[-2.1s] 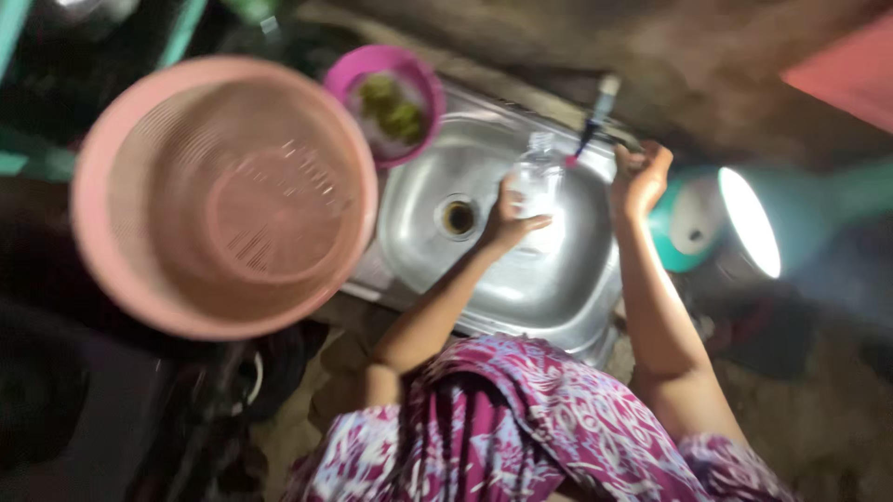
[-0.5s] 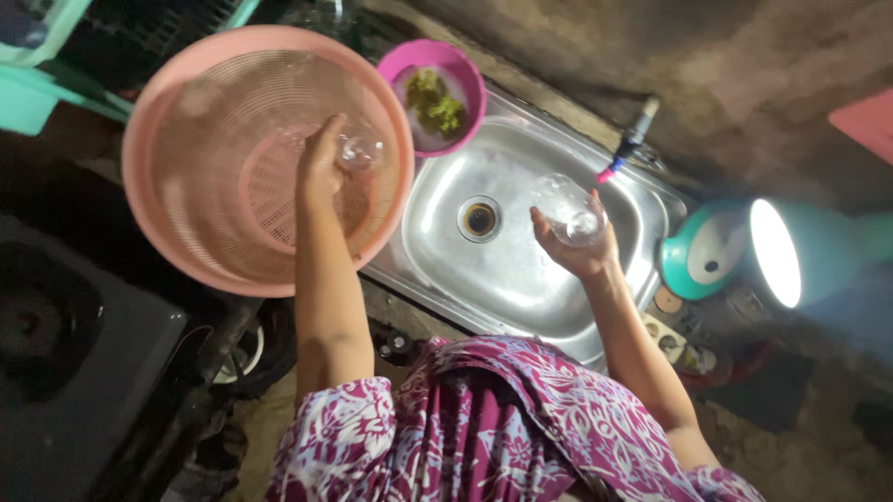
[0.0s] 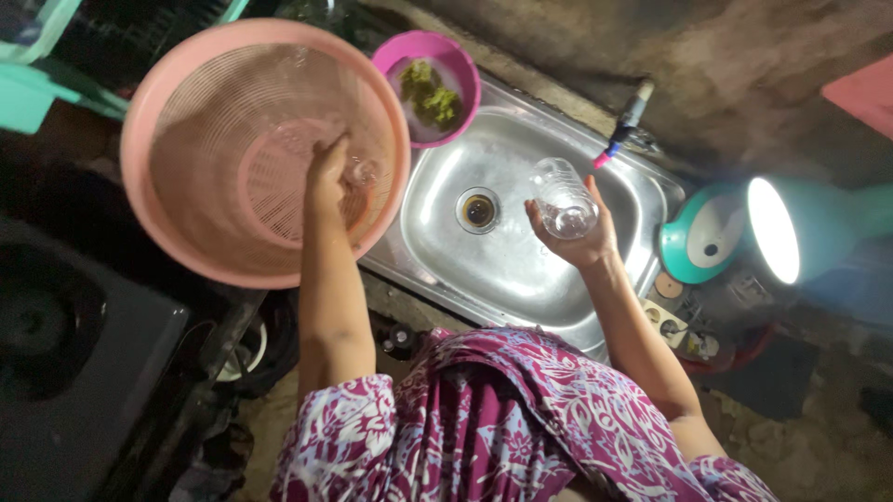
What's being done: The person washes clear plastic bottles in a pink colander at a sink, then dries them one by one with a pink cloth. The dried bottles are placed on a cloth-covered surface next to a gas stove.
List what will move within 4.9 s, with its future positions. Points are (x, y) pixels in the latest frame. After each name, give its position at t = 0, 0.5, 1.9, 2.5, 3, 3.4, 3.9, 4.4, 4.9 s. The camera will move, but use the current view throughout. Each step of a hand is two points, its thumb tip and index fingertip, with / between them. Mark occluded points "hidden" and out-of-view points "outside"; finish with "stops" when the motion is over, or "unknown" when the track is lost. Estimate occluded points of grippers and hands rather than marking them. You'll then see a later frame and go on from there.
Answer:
clear plastic bottle: (562, 199) (551, 201) (580, 190) (490, 277) (461, 367) outside outside outside outside
left hand: (349, 131)/(329, 141) (397, 148)/(373, 122) (544, 157)/(572, 144) (501, 211)/(445, 189) (504, 345)/(408, 334) outside outside outside outside
right hand: (592, 179)/(537, 198) (579, 181)/(522, 203) (610, 216)/(642, 169) (540, 334)/(548, 287) (488, 357)/(486, 278) outside/(284, 462) outside outside outside

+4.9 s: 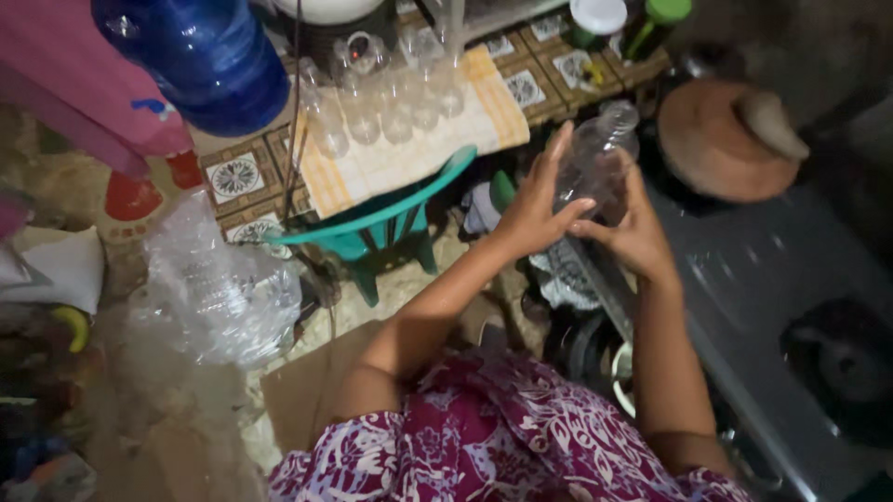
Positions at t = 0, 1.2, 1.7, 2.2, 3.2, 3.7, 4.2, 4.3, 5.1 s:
clear plastic bottle: (597, 160) (492, 29) (470, 53) (467, 52) (489, 20) hidden hidden hidden hidden
left hand: (591, 204)/(564, 124) (466, 93)/(454, 59) (451, 87)/(443, 56) (453, 88)/(447, 57) (542, 95)/(549, 48) (735, 320)/(780, 300) outside outside outside
right hand: (572, 229)/(610, 147) (504, 24)/(512, 1) (488, 51)/(488, 29) (481, 51)/(483, 18) (540, 104)/(567, 67) (728, 322)/(778, 317) outside outside outside

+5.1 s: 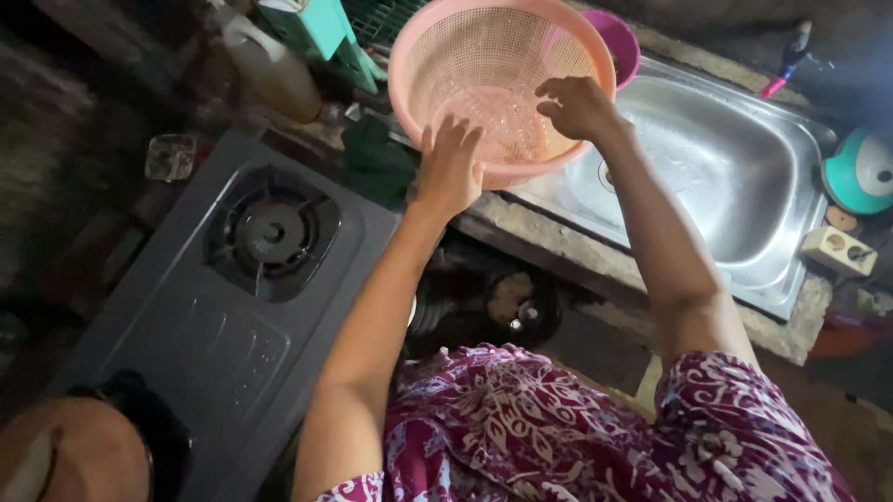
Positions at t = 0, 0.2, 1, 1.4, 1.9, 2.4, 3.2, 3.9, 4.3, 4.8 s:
clear plastic bottle: (513, 128) (513, 128) hidden hidden (529, 75) (485, 89) (468, 87) (526, 87) (544, 84) (549, 57)
left hand: (478, 168)/(478, 129) (486, 165)/(487, 127) (480, 151)/(475, 118) (482, 153)/(477, 124) (495, 129)/(483, 59) (469, 115)/(446, 53) (466, 112)/(445, 47) (469, 100)/(477, 50) (478, 129)/(480, 76) (486, 144)/(472, 128)
right hand: (542, 110)/(540, 97) (530, 125)/(530, 112) (481, 140)/(487, 89) (483, 141)/(483, 92) (505, 55)/(498, 60) (518, 103)/(507, 101) (503, 142)/(513, 90) (575, 60)/(550, 86) (574, 74)/(554, 89) (545, 112)/(547, 77)

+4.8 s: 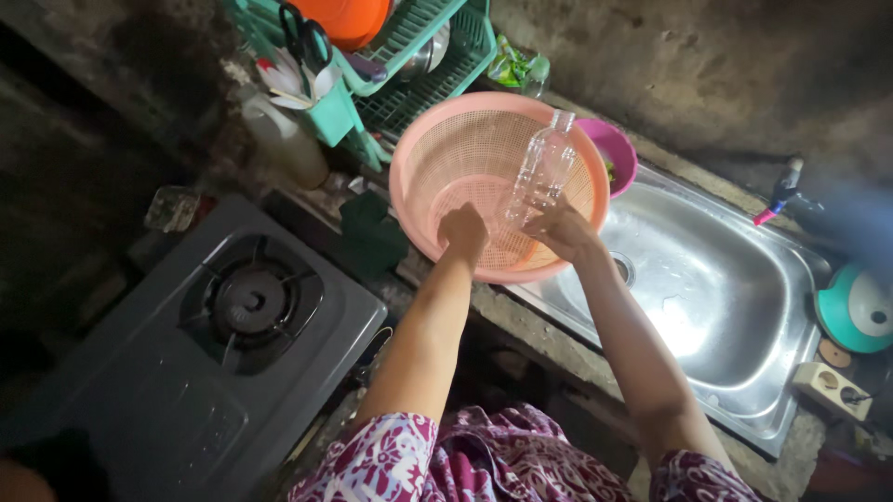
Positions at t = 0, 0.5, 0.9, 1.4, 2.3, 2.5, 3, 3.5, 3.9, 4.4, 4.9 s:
clear plastic bottle: (543, 170) (540, 168) (528, 165) (502, 197) (457, 169) (440, 203) (273, 335) outside outside outside outside
left hand: (478, 235)/(466, 218) (494, 194)/(492, 191) (522, 211)/(499, 161) (484, 180)/(518, 188) (487, 204)/(453, 169) (470, 239)/(424, 188) (343, 333)/(269, 302) outside outside outside outside
right hand: (535, 220)/(541, 184) (519, 216)/(537, 171) (508, 229)/(523, 166) (495, 209)/(526, 168) (487, 243)/(517, 188) (457, 262)/(470, 195) (336, 350)/(311, 282) outside outside outside outside

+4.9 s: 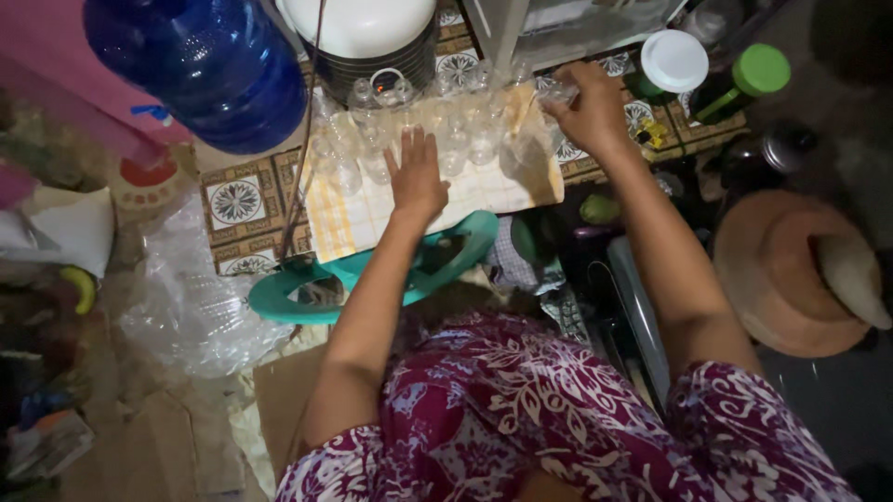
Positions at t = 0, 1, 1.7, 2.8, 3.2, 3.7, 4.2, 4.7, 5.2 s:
clear plastic bottle: (536, 123) (514, 121) (507, 114) stops
left hand: (447, 186)/(429, 136) (446, 179)/(433, 142) (489, 178)/(508, 139) outside outside outside outside outside outside
right hand: (544, 104)/(560, 75) (533, 118)/(524, 88) (505, 203)/(512, 156) outside outside outside outside outside outside

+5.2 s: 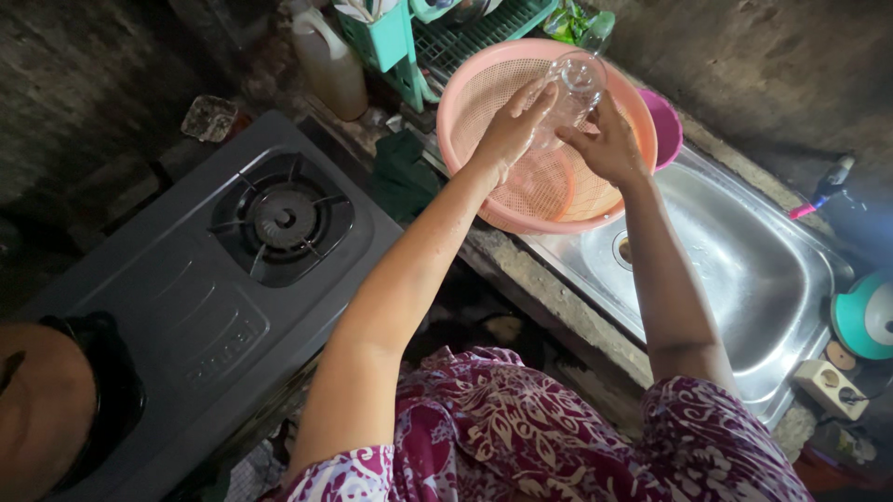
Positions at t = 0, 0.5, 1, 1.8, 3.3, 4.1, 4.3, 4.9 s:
clear plastic bottle: (568, 95) (548, 117) (552, 130) (559, 115) (150, 418) outside outside outside
left hand: (553, 90)/(546, 80) (524, 95)/(521, 106) (538, 183)/(521, 113) (556, 153)/(525, 80) (231, 419)/(127, 437) outside outside outside
right hand: (556, 130)/(583, 84) (555, 154)/(567, 88) (561, 129)/(581, 88) (614, 102)/(579, 94) (163, 432)/(108, 400) outside outside outside

